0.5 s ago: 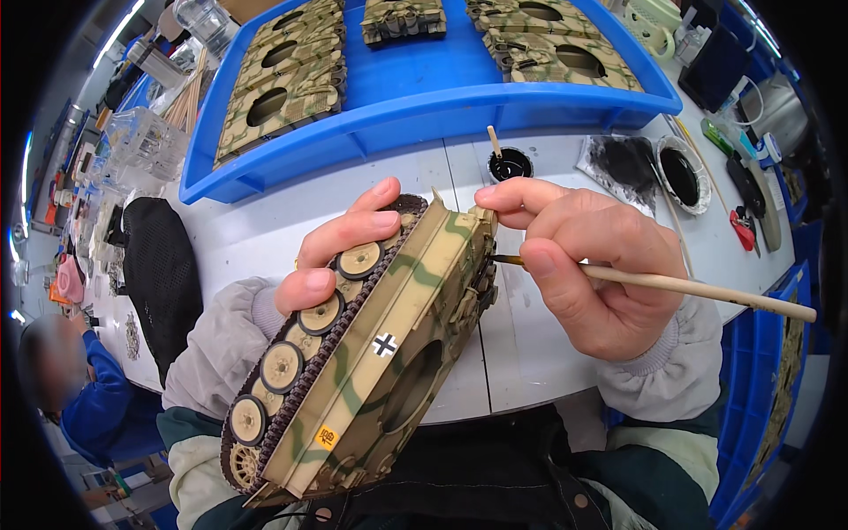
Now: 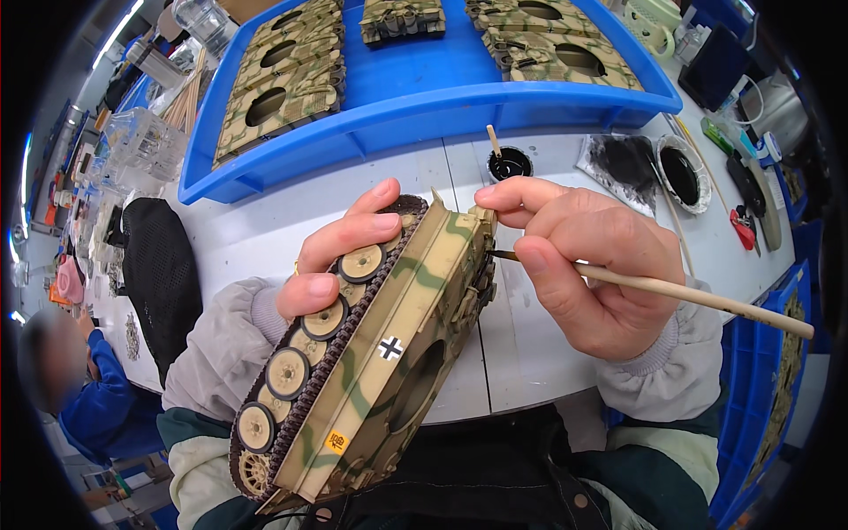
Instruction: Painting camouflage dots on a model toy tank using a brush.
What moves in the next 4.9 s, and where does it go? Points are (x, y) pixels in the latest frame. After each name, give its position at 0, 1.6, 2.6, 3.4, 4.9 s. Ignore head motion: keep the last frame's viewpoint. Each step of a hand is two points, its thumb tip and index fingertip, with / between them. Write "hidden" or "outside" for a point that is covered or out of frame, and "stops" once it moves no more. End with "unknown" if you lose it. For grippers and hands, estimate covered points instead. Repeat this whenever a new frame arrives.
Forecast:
wooden-handled paintbrush: (652, 285) (656, 290) (659, 282) (653, 333) (668, 221)
right hand: (533, 243)/(534, 250) (533, 240)/(537, 250) (542, 241)/(545, 249) (531, 268)/(558, 277) (599, 201)/(589, 204)

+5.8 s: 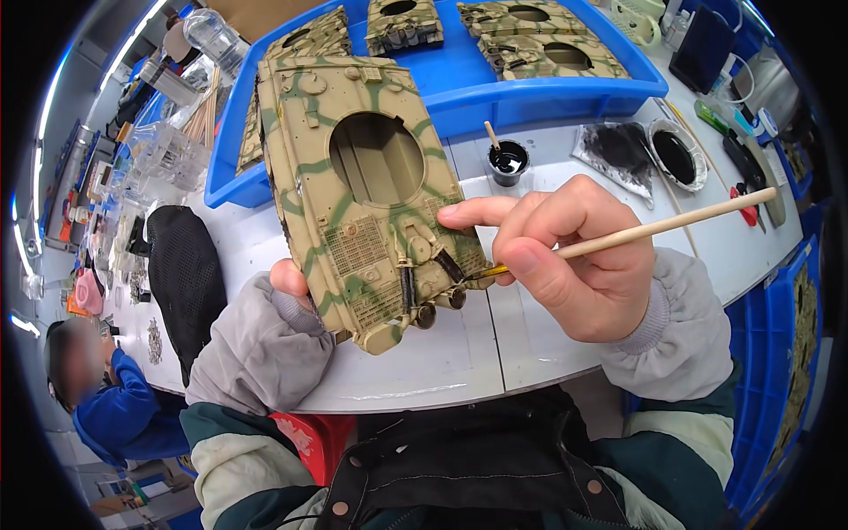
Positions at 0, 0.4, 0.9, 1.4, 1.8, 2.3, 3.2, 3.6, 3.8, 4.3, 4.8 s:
camouflage model tank hull: (374, 201) (374, 201) (373, 201) (373, 202) (376, 204) (379, 205) (377, 205) (365, 205) (351, 212) (358, 207) (356, 195)
wooden-handled paintbrush: (623, 236) (621, 235) (623, 230) (624, 229) (622, 226) (624, 232) (620, 229) (635, 162) (637, 137) (632, 120) (627, 121)
left hand: (266, 286)/(357, 209) (265, 279)/(363, 210) (262, 282)/(357, 221) (267, 281)/(358, 215) (289, 285)/(363, 221) (263, 290)/(350, 223) (269, 286)/(365, 220) (308, 306)/(387, 230) (335, 328)/(394, 247) (378, 325)/(412, 267) (353, 313)/(405, 237)
right hand: (517, 246)/(531, 248) (513, 247)/(528, 247) (516, 245)/(530, 246) (515, 244)/(530, 244) (521, 240)/(529, 238) (520, 246)/(528, 244) (516, 239)/(526, 240) (595, 137)/(577, 164) (604, 113)/(586, 135) (593, 96)/(582, 121) (587, 98)/(581, 124)

